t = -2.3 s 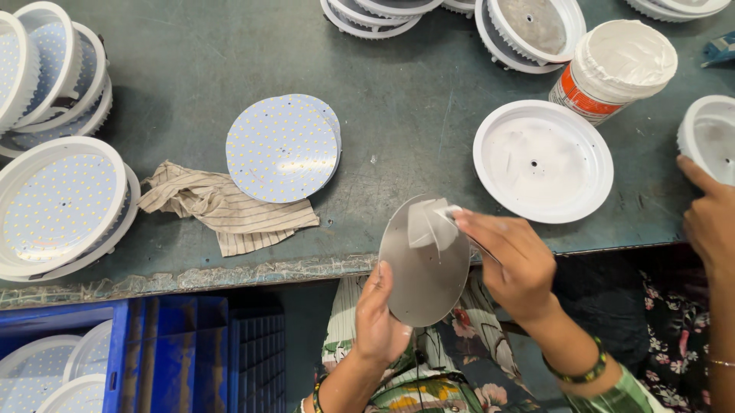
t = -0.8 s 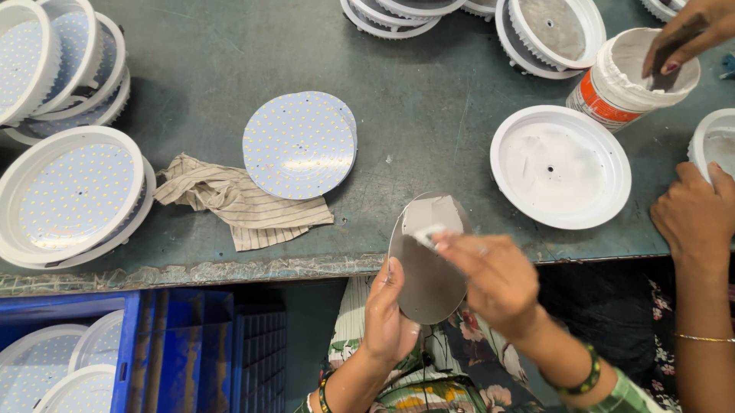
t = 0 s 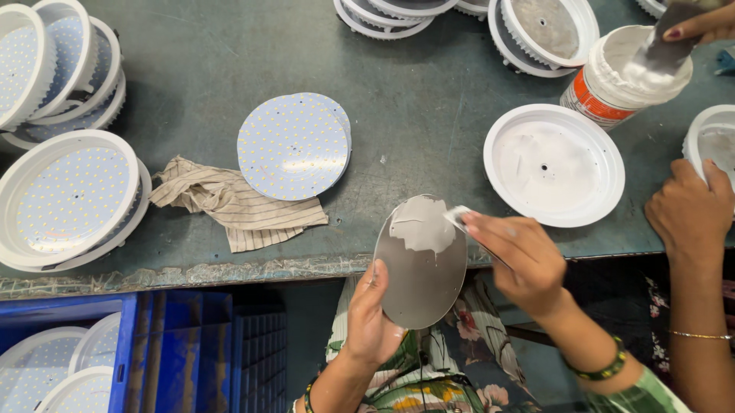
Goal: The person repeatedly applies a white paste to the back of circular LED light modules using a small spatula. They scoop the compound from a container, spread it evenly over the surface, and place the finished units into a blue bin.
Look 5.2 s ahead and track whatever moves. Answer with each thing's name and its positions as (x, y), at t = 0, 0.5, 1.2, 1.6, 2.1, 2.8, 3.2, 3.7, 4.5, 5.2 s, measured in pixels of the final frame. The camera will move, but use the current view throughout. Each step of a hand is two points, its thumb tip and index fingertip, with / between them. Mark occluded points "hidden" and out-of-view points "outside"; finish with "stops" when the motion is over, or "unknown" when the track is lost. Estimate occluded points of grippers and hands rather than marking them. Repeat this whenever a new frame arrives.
small metal spatula: (461, 217) (451, 208) (430, 212) (419, 211) (388, 268) (485, 274) (682, 30) (659, 33) (437, 184) (417, 202)
round LED board: (420, 262) (421, 262) (419, 258) (419, 258) (405, 252) (397, 252) (399, 251) (395, 244) (434, 220) (421, 227)
left hand: (379, 263)/(411, 248) (384, 265)/(414, 246) (388, 259)/(416, 237) (387, 259)/(414, 238) (362, 255)/(405, 237) (333, 243)/(380, 226) (328, 239)/(374, 226) (326, 237)/(362, 223) (382, 215)/(425, 203) (382, 229)/(419, 210)
right hand: (490, 236)/(471, 225) (476, 236)/(457, 216) (451, 234)/(440, 215) (445, 232)/(431, 212) (416, 288)/(395, 276) (516, 283)/(510, 276) (687, 30)/(686, 17) (653, 35)/(647, 33) (464, 208)/(450, 189) (453, 218)/(428, 201)

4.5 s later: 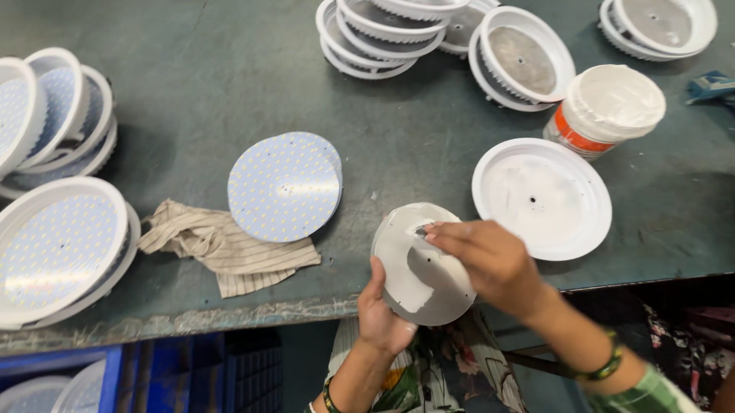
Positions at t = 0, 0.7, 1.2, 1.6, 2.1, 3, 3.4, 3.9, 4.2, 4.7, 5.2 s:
small metal spatula: (424, 232) (405, 253) (427, 281) (400, 308) (450, 262) (410, 336) (416, 263) (415, 339) (430, 271) (423, 295) (416, 319)
round LED board: (425, 263) (412, 272) (410, 277) (412, 280) (417, 284) (386, 278) (396, 284) (391, 279) (388, 280) (397, 275) (402, 280)
left hand: (372, 260)/(415, 245) (372, 277)/(409, 254) (369, 275)/(410, 254) (361, 269)/(401, 247) (359, 273)/(395, 242) (333, 295)/(368, 255) (341, 303)/(376, 259) (334, 294)/(375, 258) (330, 296)/(363, 255) (343, 289)/(381, 254) (348, 292)/(385, 258)
right hand: (452, 254)/(437, 237) (442, 267)/(415, 252) (459, 289)/(437, 277) (434, 319)/(410, 310) (481, 277)/(463, 264) (443, 358)/(419, 341) (449, 280)/(425, 265) (452, 342)/(431, 332) (465, 283)/(441, 271) (449, 312)/(432, 297) (450, 331)/(425, 315)

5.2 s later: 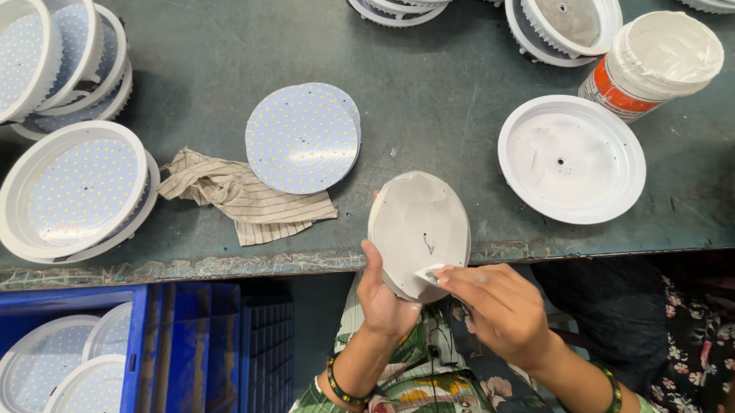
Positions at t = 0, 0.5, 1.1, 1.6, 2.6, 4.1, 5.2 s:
small metal spatula: (434, 274) (430, 292) (521, 272) (547, 267) hidden outside outside
round LED board: (420, 235) (403, 231) (413, 117) (471, 104) (229, 81) (47, 146) (47, 146)
round LED board: (301, 139) (301, 139) (301, 139) (301, 139) (301, 139) (256, 113) (385, 201)
white round lamp housing: (571, 159) (571, 159) (571, 159) (571, 159) (190, 91) (43, 146) (43, 146)
left hand: (365, 243)/(404, 213) (342, 231)/(380, 200) (356, 108)/(392, 85) (490, 157)/(509, 114) (259, 164)/(236, 132) (257, 153)/(246, 118) (351, 196)/(374, 184)
right hand: (468, 288)/(445, 270) (459, 318)/(440, 302) (541, 290)/(541, 279) (562, 284)/(562, 271) unknown

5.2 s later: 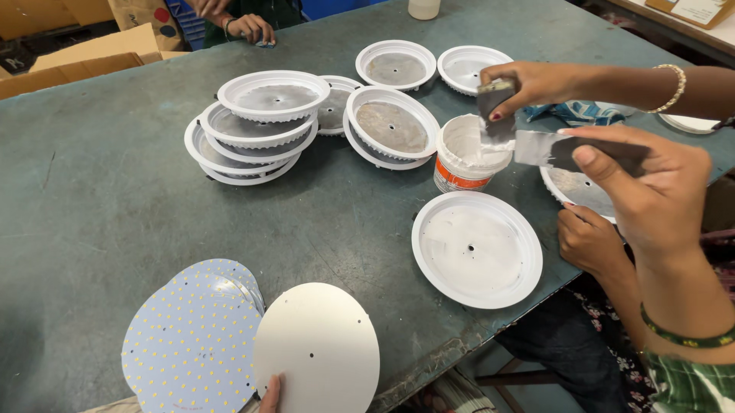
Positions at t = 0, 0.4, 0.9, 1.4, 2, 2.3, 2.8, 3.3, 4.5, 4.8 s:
small metal spatula: (578, 151) (506, 129) (469, 119) (474, 149) (507, 118) (477, 172) (399, 368) (378, 385) outside outside
round LED board: (315, 353) (321, 355) (321, 354) (318, 359) (356, 333) (413, 306) (410, 348) (391, 397) outside outside
left hand: (275, 368)/(296, 339) (278, 362)/(299, 336) (274, 352)/(296, 328) (270, 343)/(293, 320) (303, 329)/(328, 304) (359, 309)/(396, 287) (353, 348)/(403, 327) (351, 412)/(354, 348) outside/(329, 355) outside/(337, 366)
right hand: (576, 151)/(571, 137) (513, 138)/(502, 123) (486, 126)/(467, 122) (477, 153)/(467, 149) (507, 123)/(499, 114) (483, 179)/(468, 164) (432, 381)/(404, 370) (421, 397)/(396, 379) outside outside

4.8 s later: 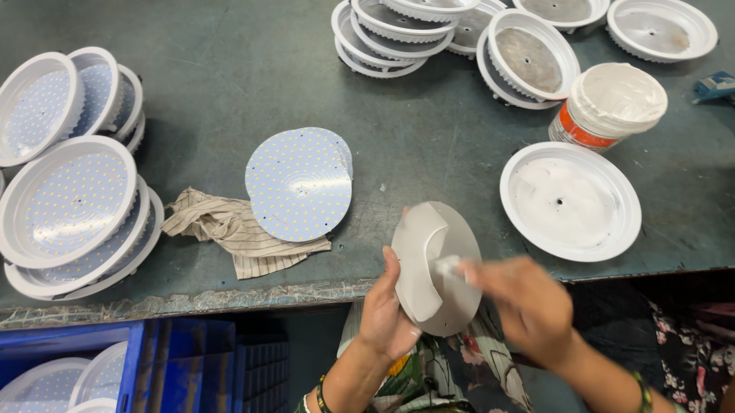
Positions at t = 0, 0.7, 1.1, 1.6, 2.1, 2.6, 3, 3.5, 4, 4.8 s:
small metal spatula: (452, 267) (448, 303) (478, 253) (449, 240) (454, 259) (450, 218) (455, 269) (452, 244) (438, 277) (417, 292)
round LED board: (436, 268) (431, 267) (428, 285) (423, 277) (419, 255) (423, 258) (417, 263) (419, 266) (411, 252) (414, 263)
left hand: (385, 251)/(414, 218) (374, 246)/(413, 223) (358, 254)/(404, 232) (363, 256)/(401, 230) (368, 250)/(392, 215) (366, 251)/(399, 221) (361, 253)/(393, 223) (370, 261)/(394, 225) (374, 267)/(381, 219) (367, 272)/(381, 228)
right hand: (480, 286)/(467, 274) (481, 309)/(462, 299) (498, 282)/(480, 268) (473, 252)/(455, 249) (474, 279)/(460, 264) (483, 234)/(460, 226) (483, 270)/(461, 264) (483, 259)/(460, 251) (462, 299)/(447, 276) (447, 309)/(425, 297)

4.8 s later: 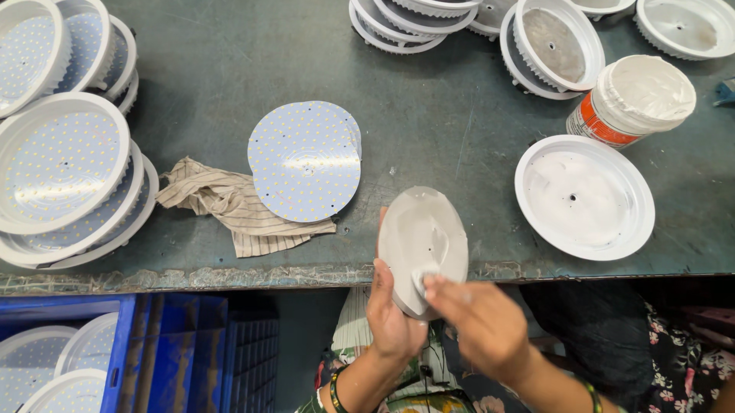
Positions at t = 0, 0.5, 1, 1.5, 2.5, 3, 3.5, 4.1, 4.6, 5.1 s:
small metal spatula: (426, 281) (454, 235) (446, 316) (474, 258) (530, 280) (522, 284) (522, 280) (539, 268) (672, 201) (578, 171)
round LED board: (424, 251) (433, 255) (427, 245) (442, 234) (453, 132) (451, 138) (369, 77) hidden hidden hidden
round LED board: (305, 164) (305, 164) (305, 164) (305, 164) (305, 164) (305, 164) (305, 164) (305, 164) (307, 155) (196, 127)
white round lamp housing: (585, 197) (585, 197) (585, 197) (585, 197) (585, 197) (458, 134) (361, 82) (91, 131) hidden hidden
white round lamp housing: hidden hidden hidden (563, 189) (563, 189) (563, 189) (563, 189) (563, 189) (563, 189) (510, 175)
left hand: (375, 259)/(390, 213) (387, 261)/(402, 214) (374, 244)/(394, 205) (389, 236)/(409, 197) (467, 171)/(492, 137) (462, 211)/(476, 173) (358, 150)/(352, 128) (205, 136)/(161, 101) (351, 198)/(343, 160) (171, 140)/(183, 128)
right hand: (455, 300)/(435, 287) (491, 248)/(467, 235) (470, 336)/(458, 322) (506, 280)/(484, 259) (549, 296)/(550, 283) (539, 301)/(535, 289) (526, 275)/(524, 266) (554, 280)/(553, 265) (663, 205)/(690, 180) (587, 173)/(587, 161)

